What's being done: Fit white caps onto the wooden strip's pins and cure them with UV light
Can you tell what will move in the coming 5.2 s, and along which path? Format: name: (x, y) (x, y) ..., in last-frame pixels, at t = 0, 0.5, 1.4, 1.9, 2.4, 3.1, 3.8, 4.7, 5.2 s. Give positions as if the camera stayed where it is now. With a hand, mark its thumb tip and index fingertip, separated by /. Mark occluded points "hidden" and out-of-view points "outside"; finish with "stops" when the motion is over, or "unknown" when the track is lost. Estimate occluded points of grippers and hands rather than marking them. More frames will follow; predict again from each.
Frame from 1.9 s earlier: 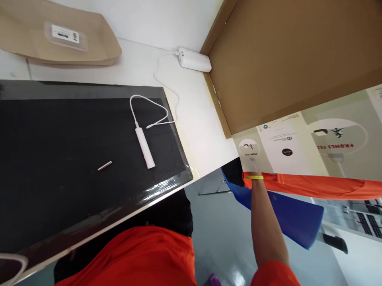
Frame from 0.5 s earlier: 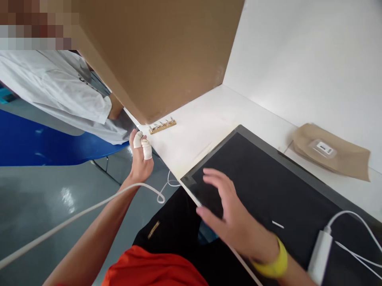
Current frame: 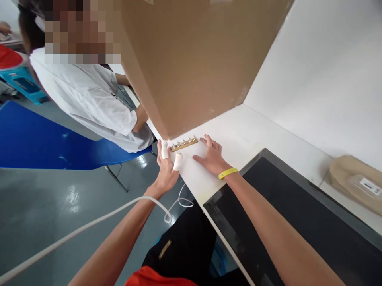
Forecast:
wooden strip with pins: (184, 145) (186, 143) (330, 206) (339, 225) (323, 228) (315, 228) stops
small white stick: (321, 271) (321, 271) (321, 271) (321, 271) (321, 271) (321, 271) hidden hidden (271, 243)
metal pin with clear tip: (173, 146) (174, 143) (316, 190) (324, 205) (307, 208) (299, 210) stops
translucent nail-shaped cap: (189, 139) (191, 138) (348, 209) (357, 230) (338, 235) (331, 234) stops
left hand: (179, 153)/(171, 140) (175, 148)/(176, 138) (337, 200)/(304, 163) (340, 218)/(316, 173) (311, 217)/(313, 181) (308, 206)/(300, 195) (287, 220)/(292, 197) (291, 219)/(294, 187) (282, 218)/(292, 189)
right hand: (194, 156)/(201, 134) (196, 154)/(201, 135) (348, 234)/(357, 224) (372, 264)/(372, 251) (355, 265)/(357, 254) outside (326, 285)/(305, 275) (310, 263)/(295, 251) (275, 246)/(269, 236)

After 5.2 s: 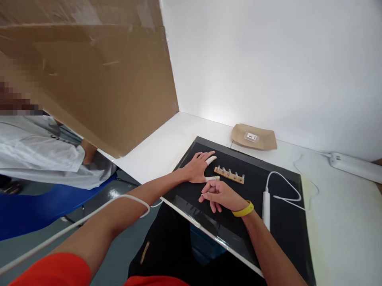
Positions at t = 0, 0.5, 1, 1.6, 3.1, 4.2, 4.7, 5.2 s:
small white stick: (202, 195) (203, 197) (209, 204) (209, 205) (206, 201) (211, 199) (213, 180) (211, 182)
metal pin with clear tip: (218, 168) (218, 168) (218, 168) (218, 168) (220, 162) (224, 149) stops
left hand: (216, 179)/(217, 157) (217, 181)/(218, 159) (218, 181)/(218, 161) (215, 177)/(217, 168) (219, 160)/(220, 162) (222, 148)/(222, 146) stops
right hand: (200, 194)/(204, 192) (202, 193)/(203, 196) (206, 199)/(210, 207) (206, 198)/(210, 207) (207, 199)/(207, 204) (210, 198)/(212, 201) (212, 178)/(214, 186) (212, 181)/(211, 185)

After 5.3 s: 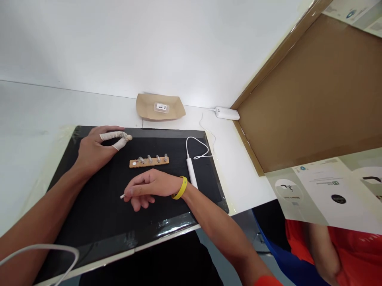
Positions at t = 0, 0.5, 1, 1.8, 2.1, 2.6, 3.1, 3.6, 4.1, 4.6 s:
small white stick: (122, 196) (133, 164) (131, 172) (118, 228) (113, 237) (110, 246) (107, 259) (108, 262) stops
metal pin with clear tip: (130, 137) (135, 146) (137, 152) (137, 151) (136, 148) (131, 148) (130, 148) (130, 148) (130, 148) hidden
left hand: (127, 136)/(128, 135) (131, 144)/(133, 144) (137, 152)/(138, 152) (137, 151)/(138, 151) (133, 148)/(136, 147) (130, 153)/(131, 150) (132, 179)/(130, 174) (133, 186)/(139, 185) (140, 184)/(135, 187) (152, 163)/(158, 163)
right hand: (124, 194)/(126, 201) (129, 164)/(134, 168) (128, 175)/(130, 178) (114, 229)/(119, 234) (112, 240)/(116, 244) (112, 247)/(112, 253) (114, 255)/(112, 263) (119, 253)/(117, 264) (122, 251)/(118, 263) (116, 257)/(117, 263)

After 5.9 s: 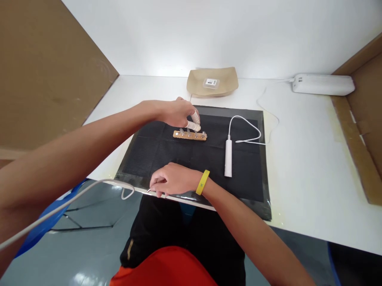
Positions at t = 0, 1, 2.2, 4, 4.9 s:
left hand: (186, 124)/(196, 128) (192, 126)/(194, 126) (190, 141)/(196, 132) (192, 131)/(188, 133) (196, 137)/(193, 136)

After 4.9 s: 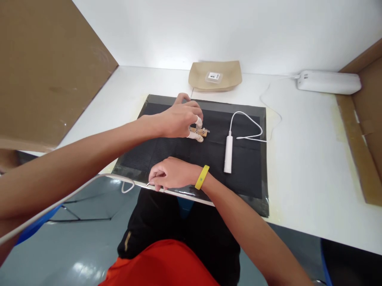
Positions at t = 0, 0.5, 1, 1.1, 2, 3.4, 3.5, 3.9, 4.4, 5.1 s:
left hand: (196, 131)/(193, 131) (198, 130)/(193, 128) (199, 131)/(196, 133) (198, 131)/(196, 133) (198, 140)/(197, 132) unknown

